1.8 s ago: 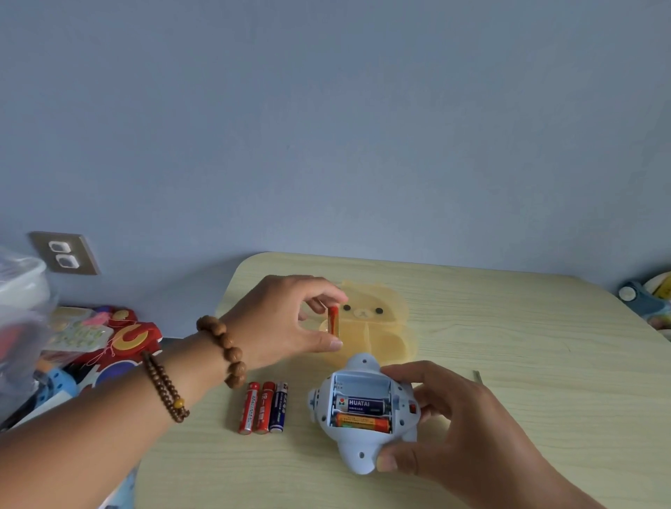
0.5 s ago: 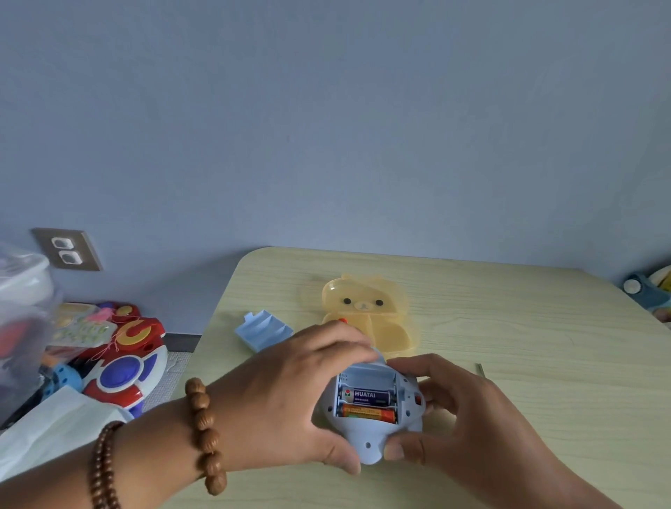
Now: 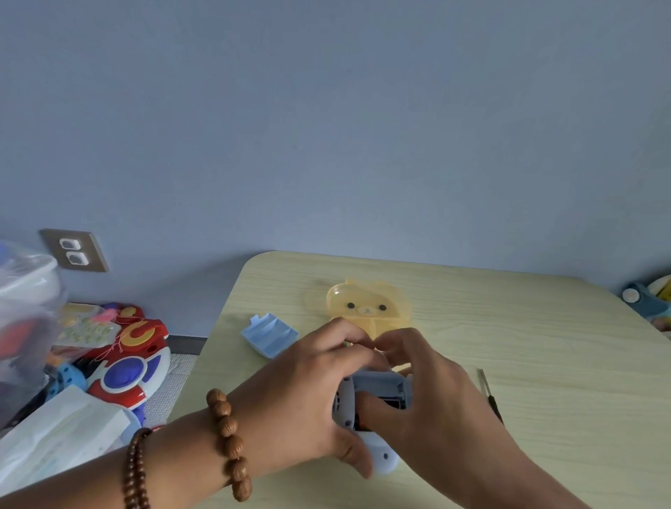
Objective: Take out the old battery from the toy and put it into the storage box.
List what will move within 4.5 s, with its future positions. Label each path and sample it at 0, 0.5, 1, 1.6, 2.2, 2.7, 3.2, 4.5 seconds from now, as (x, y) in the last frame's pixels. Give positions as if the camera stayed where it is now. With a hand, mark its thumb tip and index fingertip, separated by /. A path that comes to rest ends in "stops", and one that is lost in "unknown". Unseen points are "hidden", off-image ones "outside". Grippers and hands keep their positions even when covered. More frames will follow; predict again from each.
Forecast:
light blue animal toy: (373, 411) (371, 410) (371, 410) (375, 411) (379, 411) (381, 411) (381, 413) (395, 416)
orange battery: hidden hidden hidden hidden (378, 421) (380, 422) (380, 423) (405, 425)
dark blue battery: (388, 402) (383, 402) (384, 400) (381, 406) (416, 350) (408, 312) (360, 324) hidden
left hand: (387, 485)/(398, 367) (385, 484)/(396, 370) (383, 485)/(398, 369) (380, 480)/(393, 366) (378, 475)/(392, 365) (377, 481)/(394, 370) (376, 484)/(394, 369) (412, 414)/(398, 364)
right hand: (354, 393)/(366, 341) (353, 397)/(373, 356) (354, 394)/(374, 347) (359, 400)/(385, 341) (408, 340)/(408, 316) (393, 338)/(403, 295) (359, 347)/(351, 307) (402, 475)/(386, 376)

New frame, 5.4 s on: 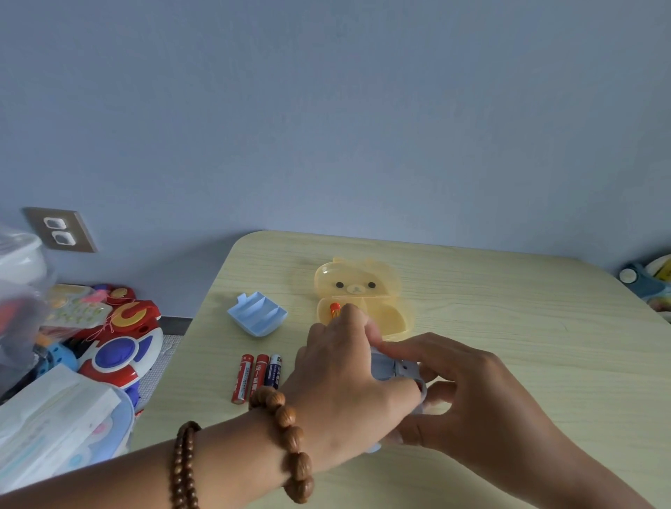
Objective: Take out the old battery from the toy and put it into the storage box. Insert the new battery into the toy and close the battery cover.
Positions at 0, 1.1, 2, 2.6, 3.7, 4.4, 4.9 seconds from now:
light blue animal toy: (390, 383) (366, 385) (368, 383) (363, 386) stops
red battery: (242, 379) (242, 379) (242, 379) (242, 379) (364, 338) (378, 363) (372, 367)
left hand: (414, 388)/(382, 339) (347, 292)/(348, 286) (339, 332)/(340, 315) (261, 420)/(281, 344) (366, 355)/(373, 330) (371, 357)/(376, 359) (364, 357)/(365, 361)

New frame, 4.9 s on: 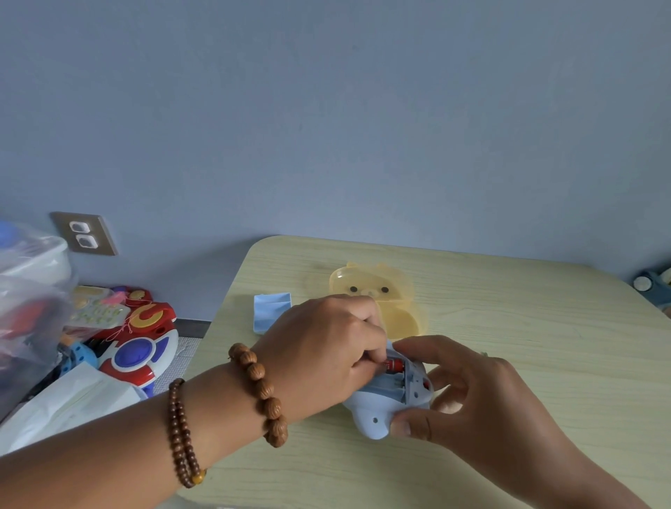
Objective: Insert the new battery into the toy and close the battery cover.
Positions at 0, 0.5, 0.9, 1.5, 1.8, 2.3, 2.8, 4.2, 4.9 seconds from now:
red battery: (278, 380) (278, 380) (278, 380) (278, 380) (280, 366) (360, 327) (385, 352) (384, 377) (384, 381)
left hand: (381, 359)/(382, 362) (391, 425)/(386, 352) (388, 425)/(385, 354) (283, 416)/(311, 344) (296, 396)/(305, 351) (363, 332)/(382, 325) (391, 370)/(405, 349) (385, 352)/(382, 331) (374, 376)/(359, 351)
right hand: (394, 446)/(390, 366) (404, 435)/(397, 362) (403, 441)/(398, 371) (401, 439)/(401, 359) (402, 439)/(400, 356) (401, 439)/(399, 357) (404, 442)/(401, 362) (398, 439)/(396, 359) (395, 445)/(391, 359)

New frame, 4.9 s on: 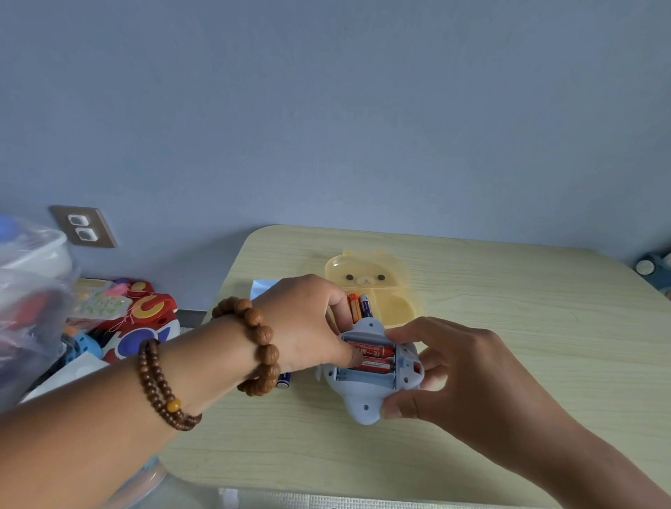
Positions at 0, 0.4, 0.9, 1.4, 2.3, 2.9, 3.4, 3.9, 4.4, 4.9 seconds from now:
red battery: (372, 351) (370, 351) (370, 351) (353, 349) (361, 350) (367, 351) (365, 355) (359, 359) stops
red battery: (373, 365) (368, 365) (367, 364) hidden hidden (367, 365) (364, 370) stops
dark blue battery: (283, 379) (285, 356) (328, 312) (365, 355) (365, 369) (366, 379) (355, 386) (358, 394) (356, 387) (360, 386)
left hand: (366, 360)/(351, 336) (307, 388)/(305, 330) (327, 327)/(345, 305) (376, 372)/(393, 347) (383, 373)/(391, 374) (377, 420)/(386, 327) (373, 428)/(376, 340) (360, 388)/(362, 321) (298, 311)/(288, 273) (255, 262)/(276, 255)
right hand: (385, 427)/(382, 344) (387, 425)/(383, 342) (385, 427)/(384, 344) (381, 429)/(379, 355) (381, 428)/(377, 350) (387, 403)/(385, 344) (387, 379)/(382, 346) (377, 434)/(371, 346) (375, 425)/(372, 340) (378, 425)/(374, 342)

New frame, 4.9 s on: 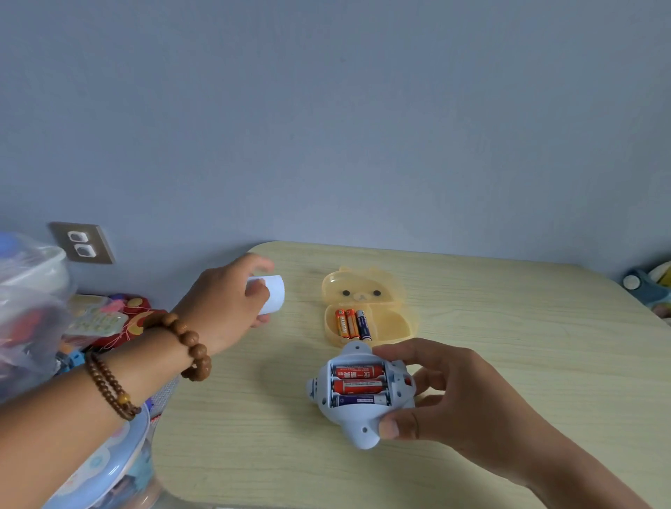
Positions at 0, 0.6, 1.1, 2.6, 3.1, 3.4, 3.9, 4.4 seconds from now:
light blue battery cover: (266, 294) (305, 314) (328, 337) (368, 346) (361, 370) (358, 371) (361, 371) (358, 377)
left hand: (255, 278)/(275, 272) (313, 314)/(314, 288) (346, 317)/(358, 299) (393, 382)/(396, 307) (384, 418)/(385, 339) (379, 419)/(381, 341) (377, 418)/(371, 349) (375, 420)/(362, 362)
right hand: (377, 440)/(371, 357) (374, 440)/(370, 356) (374, 436)/(371, 353) (373, 431)/(371, 360) (374, 432)/(368, 360) (374, 432)/(368, 358) (374, 422)/(367, 364) (390, 362)/(369, 357)

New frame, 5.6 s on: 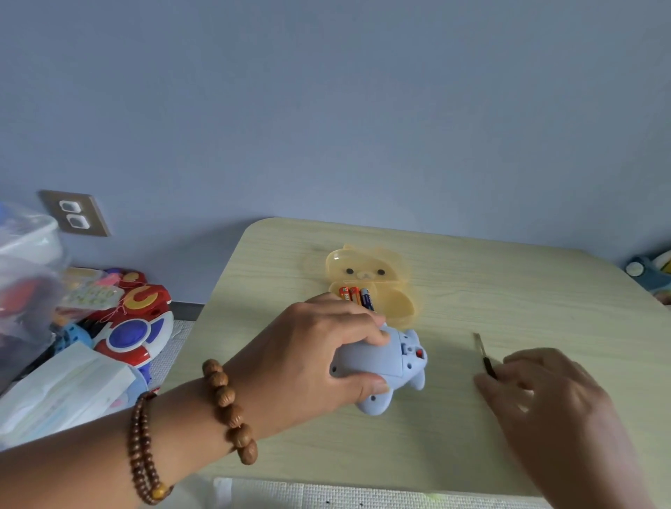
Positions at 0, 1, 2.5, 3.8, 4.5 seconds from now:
light blue animal toy: (377, 363) (383, 367) (390, 370) (379, 368) (383, 371)
light blue battery cover: (372, 355) (376, 360) (384, 365) (373, 362) (378, 363)
small black screwdriver: (488, 363) (453, 344) (444, 338) (444, 336) (430, 347)
left hand: (386, 390)/(382, 345) (392, 388)/(397, 345) (401, 389)/(407, 346) (394, 385)/(398, 341) (393, 389)/(399, 343)
right hand: (477, 396)/(488, 388) (474, 345)/(457, 347) (422, 326)/(468, 333) (427, 344)/(437, 329) (407, 326)/(455, 333)

